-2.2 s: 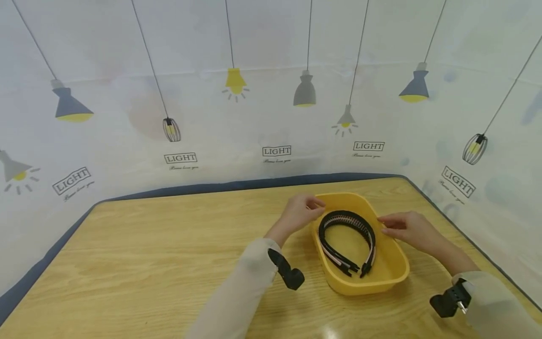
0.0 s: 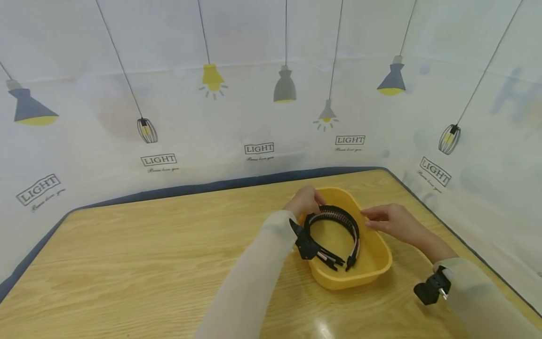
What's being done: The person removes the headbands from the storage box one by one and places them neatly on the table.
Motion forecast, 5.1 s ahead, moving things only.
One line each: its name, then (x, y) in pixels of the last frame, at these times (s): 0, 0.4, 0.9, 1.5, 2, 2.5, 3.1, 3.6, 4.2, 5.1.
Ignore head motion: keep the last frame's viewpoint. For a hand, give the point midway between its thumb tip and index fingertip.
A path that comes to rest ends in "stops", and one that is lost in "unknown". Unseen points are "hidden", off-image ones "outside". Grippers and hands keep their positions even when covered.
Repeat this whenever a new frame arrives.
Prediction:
black toothed headband: (331, 207) (331, 206) (329, 196) (316, 186) (291, 182) (258, 186) (227, 197) (207, 201) (181, 207) (168, 216)
left hand: (320, 207) (321, 205) (319, 196) (307, 187) (285, 182) (255, 187) (227, 196) (207, 200) (181, 207) (168, 216)

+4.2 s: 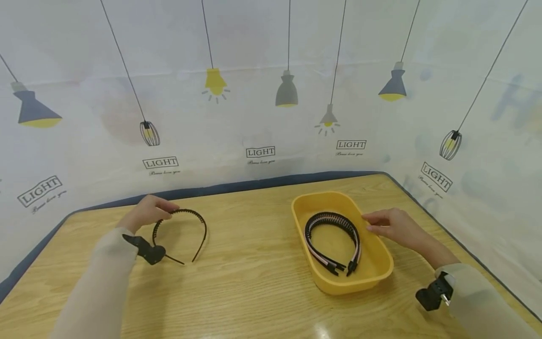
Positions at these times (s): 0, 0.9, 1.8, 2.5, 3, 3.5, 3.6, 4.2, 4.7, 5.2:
black toothed headband: (182, 210) (169, 219) stops
left hand: (182, 210) (169, 218) (170, 222) (181, 207) (207, 196) (236, 196) (242, 197) (278, 200) (297, 200) (308, 202)

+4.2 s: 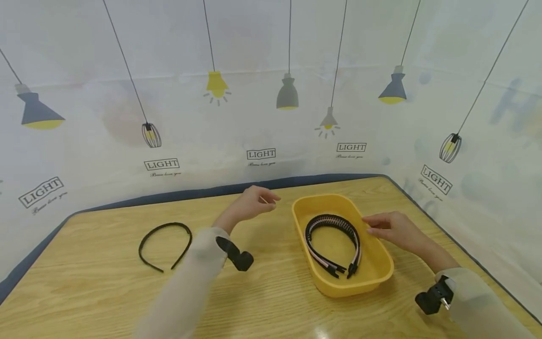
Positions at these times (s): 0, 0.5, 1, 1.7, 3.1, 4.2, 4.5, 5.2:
black toothed headband: (330, 216) (330, 216) (330, 216) (330, 216) (330, 216) (333, 214) (332, 209) (323, 195)
left hand: (278, 202) (298, 202) (309, 204) (320, 207) (328, 211) (326, 212) (327, 207) (317, 194)

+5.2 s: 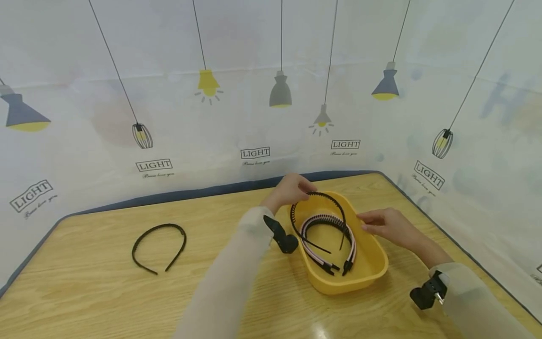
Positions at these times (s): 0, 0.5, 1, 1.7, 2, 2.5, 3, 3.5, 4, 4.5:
black toothed headband: (318, 193) (300, 188) (279, 188) (236, 193) (226, 196) (217, 202) (215, 208) (215, 212) stops
left hand: (312, 192) (295, 188) (274, 187) (236, 192) (226, 195) (219, 201) (218, 206) (216, 209) stops

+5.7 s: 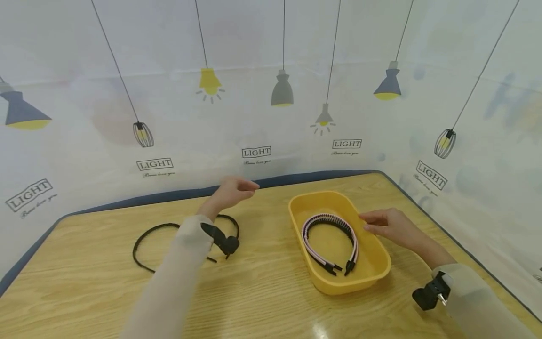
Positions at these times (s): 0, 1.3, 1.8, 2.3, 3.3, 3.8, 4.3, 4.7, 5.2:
pink headband with black tips: (328, 216) (328, 216) (328, 216) (328, 216) (331, 215) (330, 214) (331, 210) (331, 206) (332, 198)
left hand: (259, 189) (316, 200) (327, 204) (334, 209) (326, 212) (323, 212) (325, 209) (327, 205) (328, 197)

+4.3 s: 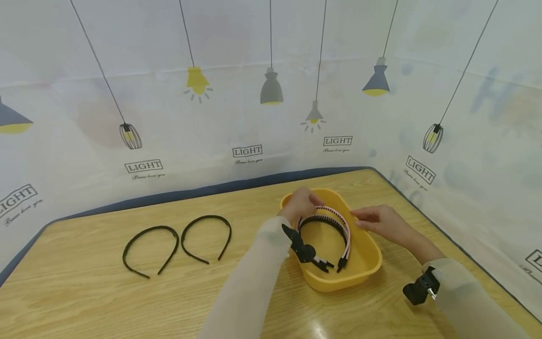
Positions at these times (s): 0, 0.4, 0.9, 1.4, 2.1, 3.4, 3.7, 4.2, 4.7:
pink headband with black tips: (322, 207) (322, 203) (323, 195) (310, 181) (282, 170) (254, 191) (254, 197) (256, 201) (257, 206)
left hand: (316, 206) (318, 203) (319, 195) (306, 181) (280, 170) (253, 190) (254, 195) (256, 200) (255, 204)

